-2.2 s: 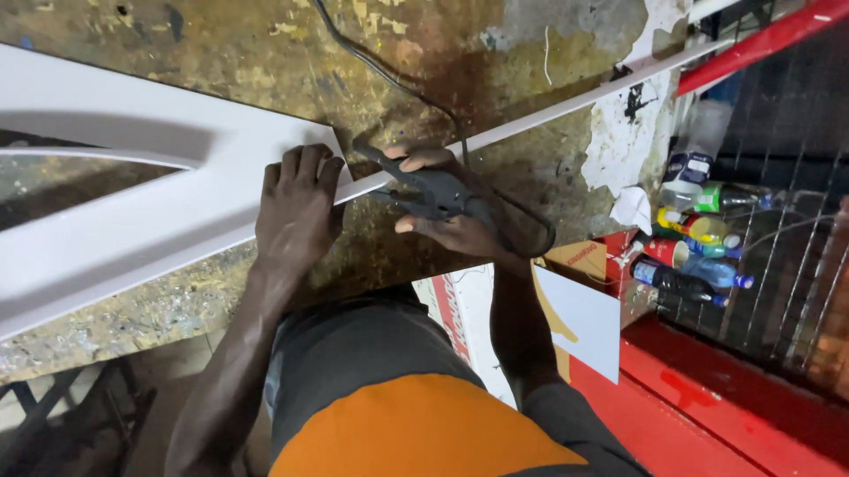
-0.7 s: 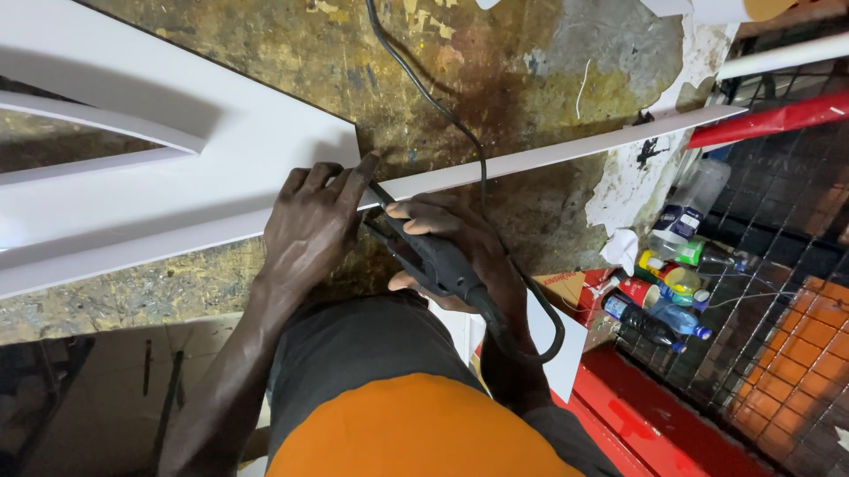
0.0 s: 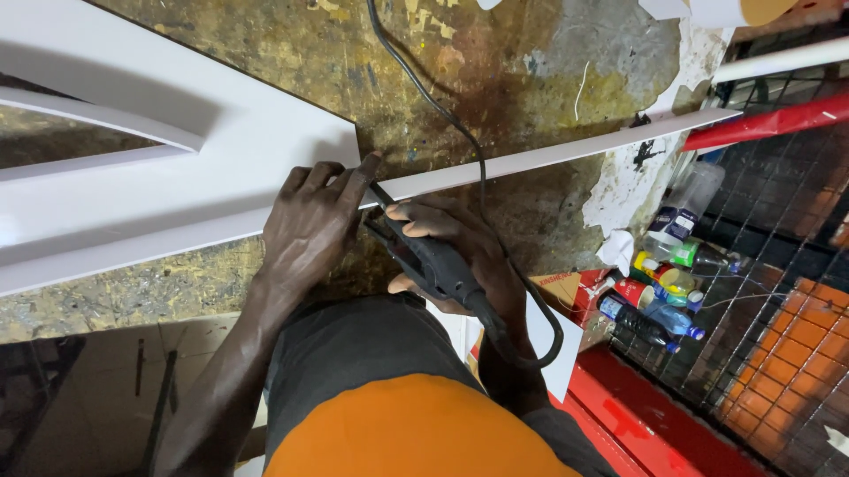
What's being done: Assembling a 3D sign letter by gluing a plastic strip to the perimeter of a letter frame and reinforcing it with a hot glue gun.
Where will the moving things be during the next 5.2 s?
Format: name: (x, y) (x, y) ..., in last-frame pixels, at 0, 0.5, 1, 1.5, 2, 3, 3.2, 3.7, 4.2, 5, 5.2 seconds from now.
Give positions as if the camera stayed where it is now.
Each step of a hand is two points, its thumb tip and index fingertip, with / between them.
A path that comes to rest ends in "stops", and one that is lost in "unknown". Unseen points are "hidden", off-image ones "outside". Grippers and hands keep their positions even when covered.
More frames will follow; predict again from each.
black corded heating tongs: (424, 258) (425, 258) (424, 263) (428, 269) (418, 263) (428, 290) (430, 300) (420, 272) (424, 279) stops
long white plastic strip: (391, 189) (394, 192) (399, 194) (390, 199) (374, 220) (375, 231) (376, 236) (372, 228) (377, 244) stops
left hand: (348, 210)/(370, 163) (346, 214)/(370, 164) (342, 210)/(373, 165) (350, 200)/(360, 186) (357, 208)/(363, 191) (365, 199)/(355, 184) (363, 198)/(351, 189) (359, 198)/(348, 186) (358, 214)/(370, 155) (357, 208)/(370, 154) (354, 207)/(369, 155)
right hand: (390, 284)/(403, 234) (391, 283)/(402, 231) (384, 292)/(398, 236) (392, 305)/(398, 228) (407, 294)/(413, 235) (413, 314)/(416, 257) (422, 327)/(415, 264) (422, 301)/(411, 235) (421, 309)/(413, 237) (423, 317)/(410, 243) (413, 312)/(409, 238)

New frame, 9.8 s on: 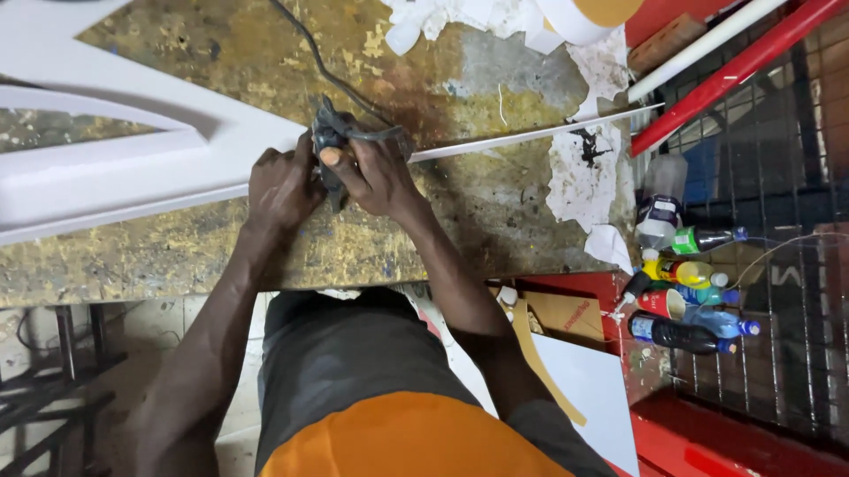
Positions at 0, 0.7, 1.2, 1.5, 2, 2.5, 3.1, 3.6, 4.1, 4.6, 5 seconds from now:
black corded heating tongs: (329, 135) (333, 142) (332, 141) (330, 137) (326, 144) (315, 164) (313, 197) (296, 209) (272, 219) (248, 264) (242, 275)
long white plastic strip: (316, 172) (321, 175) (320, 173) (317, 172) (317, 172) (309, 188) (299, 209) (298, 212) (297, 218) (269, 251) (264, 267)
white sign letter frame: (206, 151) (206, 151) (206, 151) (206, 151) (206, 151) (200, 156) (201, 174) (196, 170) (194, 170) (178, 188) (176, 195)
left hand: (321, 178)/(314, 137) (322, 184)/(317, 140) (321, 177)/(313, 118) (322, 176)/(312, 118) (319, 177)/(311, 126) (310, 191)/(307, 142) (303, 211)/(286, 183) (295, 212)/(288, 188) (322, 210)/(293, 202) (286, 244)/(269, 227) (279, 258)/(255, 240)
right hand: (327, 149)/(320, 120) (340, 166)/(336, 142) (338, 165)/(338, 137) (328, 158)/(330, 122) (338, 165)/(335, 126) (319, 184)/(315, 155) (321, 214)/(310, 185) (322, 212)/(319, 188) (305, 216)/(305, 196) (269, 263)/(271, 221) (251, 276)/(258, 235)

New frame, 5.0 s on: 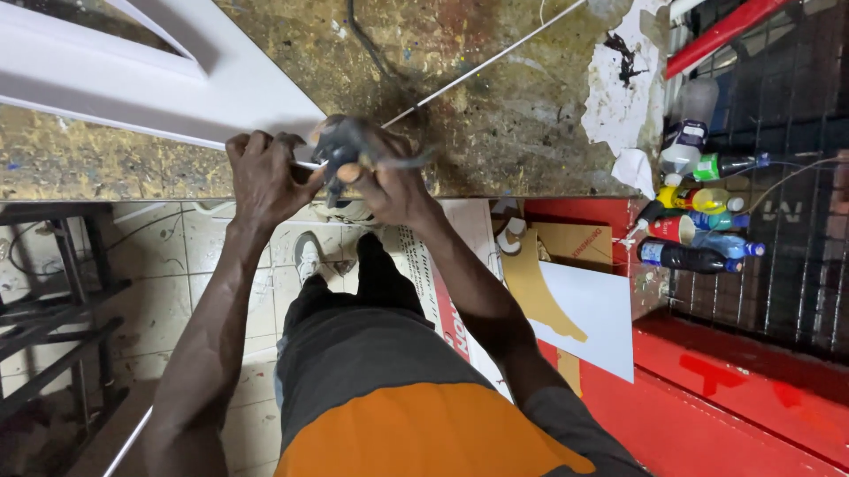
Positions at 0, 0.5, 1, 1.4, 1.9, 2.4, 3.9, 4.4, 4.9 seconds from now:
black corded heating tongs: (341, 148) (385, 38) (292, 35) (292, 35) (292, 35) (292, 35) outside outside outside
long white plastic strip: (316, 167) (336, 176) (325, 170) (346, 180) (350, 189) (351, 186) (363, 162) stops
white sign letter frame: (206, 87) (218, 109) (213, 101) (229, 122) (230, 133) (233, 135) (240, 116) stops
left hand: (321, 164)/(297, 142) (344, 175)/(313, 154) (332, 171)/(303, 157) (353, 183)/(320, 188) (348, 196)/(325, 196) (352, 194)/(327, 191) outside outside outside
right hand: (321, 166)/(321, 125) outside (391, 68)/(395, 48) (382, 83)/(414, 35) (358, 77)/(381, 22) (366, 72)/(383, 37) (406, 67)/(404, 49) (371, 78)/(362, 49) (349, 69)/(339, 39)

